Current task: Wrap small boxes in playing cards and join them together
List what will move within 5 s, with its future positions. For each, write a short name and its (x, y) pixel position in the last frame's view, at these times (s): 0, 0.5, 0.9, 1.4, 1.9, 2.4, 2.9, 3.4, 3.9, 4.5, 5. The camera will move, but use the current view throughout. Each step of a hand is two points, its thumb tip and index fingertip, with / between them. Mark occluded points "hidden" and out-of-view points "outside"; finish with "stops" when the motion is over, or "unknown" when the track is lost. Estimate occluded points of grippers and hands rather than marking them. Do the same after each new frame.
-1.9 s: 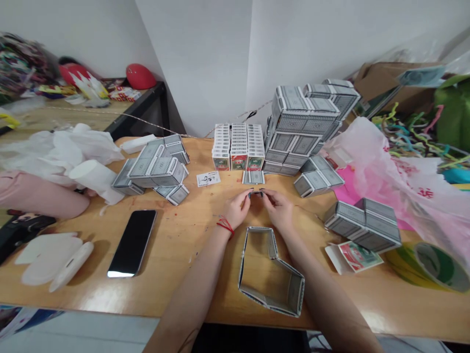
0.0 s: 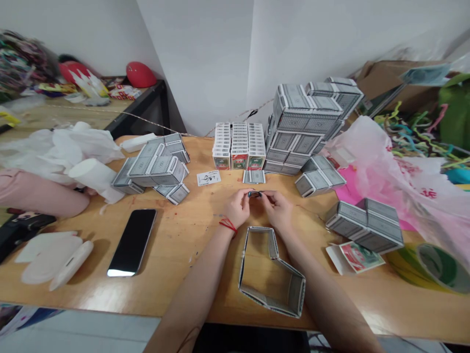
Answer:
left hand: (248, 197)/(253, 192) (254, 196)/(254, 194) (249, 194)/(250, 191) (241, 196)/(249, 189) (246, 196)/(252, 189) (247, 196)/(252, 188) (249, 195)/(253, 190) (249, 197)/(253, 191) (252, 194)/(250, 193) (246, 194)/(252, 189) (246, 189)/(241, 188)

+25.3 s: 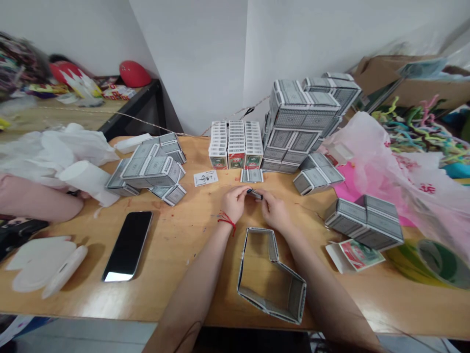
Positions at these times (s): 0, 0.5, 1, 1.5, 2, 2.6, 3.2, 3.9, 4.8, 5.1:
left hand: (246, 192)/(252, 189) (247, 191)/(250, 187) (248, 193)/(251, 191) (241, 202)/(255, 192) (242, 201)/(255, 191) (251, 195)/(253, 193) (247, 194)/(253, 187) (250, 195)/(251, 185) (247, 193)/(248, 184) (246, 190)/(247, 186)
right hand: (263, 203)/(254, 192) (265, 194)/(261, 191) (264, 196)/(259, 195) (267, 196)/(261, 194) (273, 198)/(263, 191) (265, 196)/(260, 193) (262, 196)/(261, 187) (261, 196)/(262, 187) (264, 196)/(261, 185) (266, 189)/(264, 189)

